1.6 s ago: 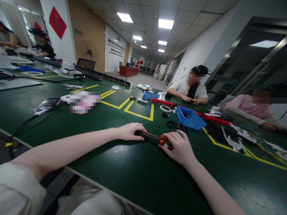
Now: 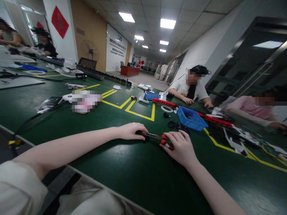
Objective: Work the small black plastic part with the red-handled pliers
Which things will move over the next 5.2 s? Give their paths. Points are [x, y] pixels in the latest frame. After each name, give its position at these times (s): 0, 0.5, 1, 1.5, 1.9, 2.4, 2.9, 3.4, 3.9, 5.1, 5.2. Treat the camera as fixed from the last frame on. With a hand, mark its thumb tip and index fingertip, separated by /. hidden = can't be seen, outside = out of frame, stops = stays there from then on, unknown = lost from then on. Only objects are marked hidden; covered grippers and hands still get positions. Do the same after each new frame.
right hand: [163, 143]/[164, 134] [163, 143]/[164, 134] [162, 144]/[163, 136] [162, 145]/[164, 138] [162, 146]/[164, 139] [161, 146]/[163, 140] [161, 148]/[162, 142] [161, 147]/[163, 141] [161, 146]/[163, 138] [162, 144]/[162, 136] [162, 145]/[162, 136]

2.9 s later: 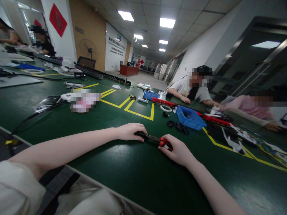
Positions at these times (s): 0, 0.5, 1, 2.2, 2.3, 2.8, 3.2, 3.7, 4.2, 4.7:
right hand: [160, 147]/[161, 142] [160, 146]/[162, 140] [160, 145]/[162, 138] [161, 144]/[161, 135] [161, 144]/[161, 135] [161, 145]/[160, 136] [161, 143]/[162, 135] [164, 142]/[163, 134] stops

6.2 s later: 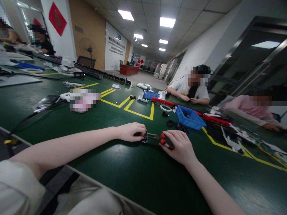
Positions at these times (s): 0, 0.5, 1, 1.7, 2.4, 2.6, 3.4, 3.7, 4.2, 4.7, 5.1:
left hand: [143, 138]/[141, 139] [143, 145]/[143, 139] [143, 145]/[142, 139] [143, 147]/[149, 132] [144, 144]/[150, 132] [144, 145]/[150, 133] [143, 148]/[153, 133] stops
right hand: [163, 143]/[162, 132] [162, 145]/[161, 134] [161, 145]/[160, 137] [161, 144]/[160, 136] [163, 144]/[160, 134] [164, 144]/[160, 135] [164, 146]/[160, 139] stops

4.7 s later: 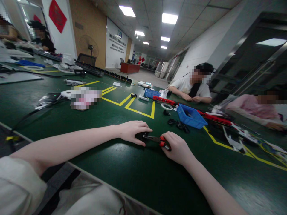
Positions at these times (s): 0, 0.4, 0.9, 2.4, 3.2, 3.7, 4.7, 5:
left hand: [144, 145]/[153, 131] [144, 144]/[154, 131] [144, 145]/[153, 132] [143, 142]/[143, 134] [143, 142]/[143, 133] [144, 140]/[143, 133] [144, 141]/[144, 133] [143, 142]/[145, 133]

